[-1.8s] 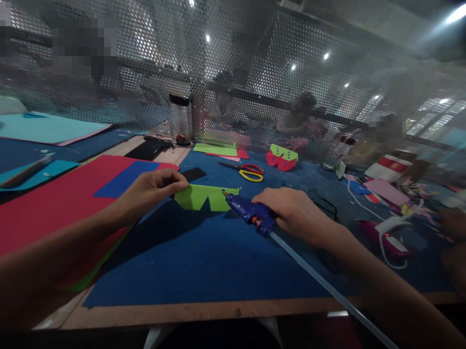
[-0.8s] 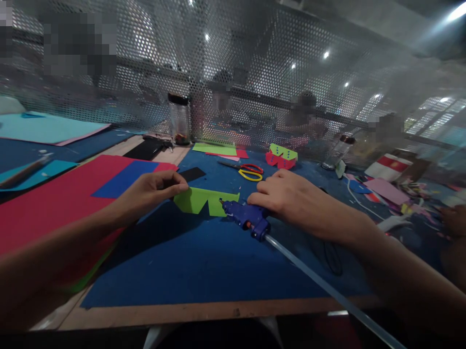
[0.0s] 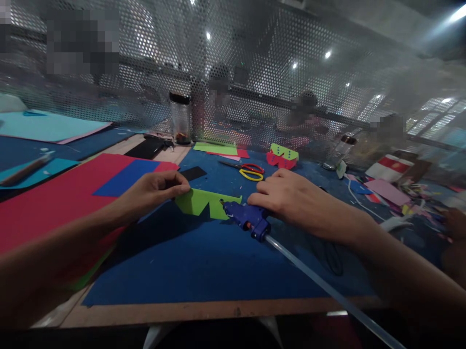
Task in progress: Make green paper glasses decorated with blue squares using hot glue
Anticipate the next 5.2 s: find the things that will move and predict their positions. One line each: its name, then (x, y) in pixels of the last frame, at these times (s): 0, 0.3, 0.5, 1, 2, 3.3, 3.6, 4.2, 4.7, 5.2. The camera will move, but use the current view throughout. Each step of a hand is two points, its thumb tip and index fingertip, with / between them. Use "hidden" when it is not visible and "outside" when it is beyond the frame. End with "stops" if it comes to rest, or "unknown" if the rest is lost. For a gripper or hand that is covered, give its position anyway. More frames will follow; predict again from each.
green paper glasses: (209, 200) (209, 200) (208, 197) (216, 200) (223, 202) (213, 190) stops
blue hot glue gun: (248, 217) (249, 217) (251, 218) (259, 190) (265, 184) (256, 207) stops
small blue paper square: (221, 201) (222, 201) (221, 198) (228, 200) (234, 202) (223, 187) stops
left hand: (191, 188)/(187, 192) (191, 188)/(187, 192) (192, 186)/(187, 191) (201, 189)/(194, 193) (216, 195)/(209, 200) (204, 185)/(199, 191) stops
right hand: (265, 201)/(258, 211) (266, 201)/(258, 211) (266, 204)/(257, 211) (249, 200)/(248, 196) (251, 194)/(250, 192) (250, 217)/(266, 223) stops

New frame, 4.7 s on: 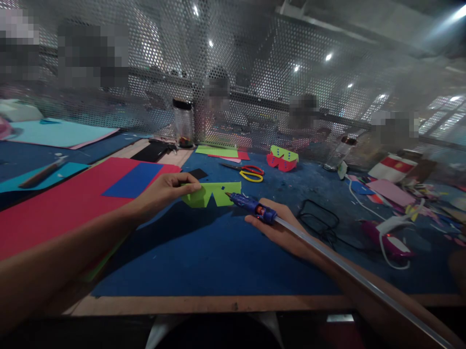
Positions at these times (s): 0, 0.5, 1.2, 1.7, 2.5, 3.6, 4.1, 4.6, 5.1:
green paper glasses: (213, 191) (213, 191) (213, 192) (213, 192) (213, 191) (213, 193) (208, 198) (201, 201) (200, 204)
blue hot glue gun: (253, 207) (253, 207) (253, 208) (253, 207) (253, 207) (263, 193) (255, 161) (225, 157) (222, 160)
small blue paper square: (223, 188) (223, 188) (223, 189) (223, 189) (223, 188) (223, 190) (219, 195) (212, 199) (211, 202)
left hand: (204, 186)/(199, 192) (204, 186)/(199, 192) (204, 187)/(200, 192) (204, 187)/(200, 192) (203, 186)/(199, 192) (204, 188)/(200, 195) (201, 191)/(195, 199) (191, 194)/(186, 204) (188, 196)/(182, 209)
right hand: (248, 217)/(265, 223) (247, 217)/(265, 223) (247, 217)/(264, 223) (248, 217)/(264, 223) (248, 217)/(265, 222) (249, 207)/(255, 215) (242, 172)/(247, 182) (215, 167)/(221, 170) (213, 170)/(220, 171)

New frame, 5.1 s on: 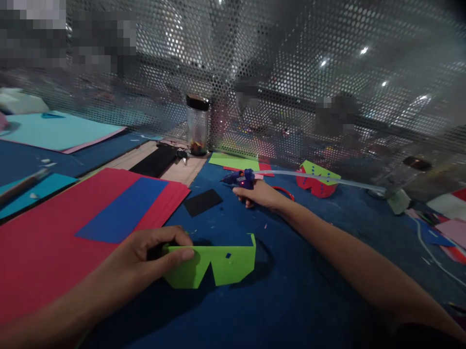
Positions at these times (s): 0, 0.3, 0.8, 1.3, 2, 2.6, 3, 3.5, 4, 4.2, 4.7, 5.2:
green paper glasses: (211, 259) (211, 259) (211, 259) (211, 259) (209, 242) (211, 243) (210, 248) (211, 248) (211, 246) (212, 245) (211, 244) (209, 241)
blue hot glue gun: (242, 178) (242, 179) (241, 178) (241, 178) (271, 184) (292, 284) (282, 289) (277, 283) (278, 283) (277, 282) (277, 283) (278, 287)
small blue paper square: (228, 255) (228, 255) (229, 256) (229, 256) (225, 237) (226, 239) (227, 243) (227, 245) (227, 242) (227, 241) (228, 240) (227, 237)
small blue paper square: hidden hidden hidden hidden hidden (240, 259) (233, 259) (232, 252) (232, 252) (232, 250) (233, 251) (230, 244)
left hand: (196, 248)/(186, 263) (196, 249)/(187, 264) (195, 250)/(186, 263) (198, 245)/(186, 262) (197, 236)/(188, 242) (196, 233)/(191, 243) (199, 240)/(192, 244) (198, 238)/(193, 247) (199, 241)/(191, 243) (198, 239)/(191, 242) (197, 239)/(190, 241) (196, 237)/(190, 238)
right hand: (231, 191)/(240, 194) (232, 190)/(239, 193) (230, 191)/(238, 192) (229, 191)/(237, 191) (254, 199)/(261, 208) (281, 313)/(300, 308) (274, 315)/(286, 303) (270, 307)/(275, 292) (269, 307)/(274, 290) (268, 307)/(274, 289) (268, 306)/(275, 289) (266, 310)/(274, 291)

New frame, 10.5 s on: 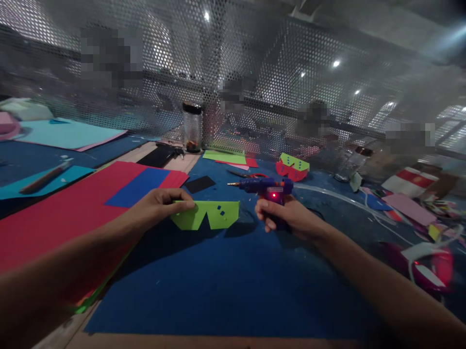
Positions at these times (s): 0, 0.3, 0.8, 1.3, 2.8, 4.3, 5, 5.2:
blue hot glue gun: (267, 187) (254, 171) (240, 175) (240, 175) (240, 175) (259, 236) (259, 240) (258, 241)
left hand: (198, 203)/(191, 210) (195, 204)/(188, 213) (194, 203)/(186, 215) (190, 208)/(184, 219) (191, 204)/(184, 218) (195, 199)/(190, 205) stops
right hand: (255, 203)/(258, 214) (243, 182)/(248, 189) (230, 185)/(238, 186) (231, 185)/(238, 188) (233, 183)/(240, 187) (258, 248)/(256, 240) (264, 242)/(260, 239) (262, 242)/(259, 239)

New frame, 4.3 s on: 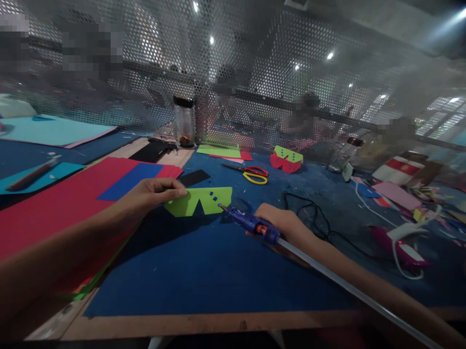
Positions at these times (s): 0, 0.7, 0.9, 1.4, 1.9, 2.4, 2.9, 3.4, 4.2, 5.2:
green paper glasses: (199, 197) (200, 199) (200, 200) (200, 200) (200, 200) (200, 199) (200, 199) (201, 199) (204, 201) (230, 209)
blue hot glue gun: (253, 225) (253, 228) (252, 229) (251, 229) (251, 228) (252, 229) (251, 229) (251, 228) (265, 206) (268, 194)
small blue paper square: (211, 193) (213, 195) (213, 196) (213, 196) (212, 196) (213, 195) (213, 195) (213, 195) (216, 198) (242, 207)
small blue paper square: (215, 198) (216, 200) (216, 200) (216, 201) (216, 200) (216, 200) (216, 200) (217, 201) (219, 203) (245, 212)
small blue paper square: (219, 205) (220, 205) (220, 205) (220, 205) (220, 205) (220, 205) (220, 205) (220, 206) (223, 207) (249, 216)
left hand: (190, 191)/(184, 198) (191, 192)/(185, 199) (191, 193)/(185, 199) (190, 193)/(184, 199) (190, 193)/(184, 199) (191, 193)/(185, 198) (190, 193)/(184, 198) (191, 194)/(184, 199) (194, 194)/(189, 200) (219, 204)/(215, 207)
right hand: (253, 236)/(251, 229) (258, 229)/(254, 227) (256, 230)/(254, 227) (258, 229)/(253, 227) (256, 227)/(254, 227) (254, 231)/(254, 229) (254, 231)/(252, 229) (254, 230)/(253, 229) (255, 217)/(259, 216) (255, 206)/(256, 207)

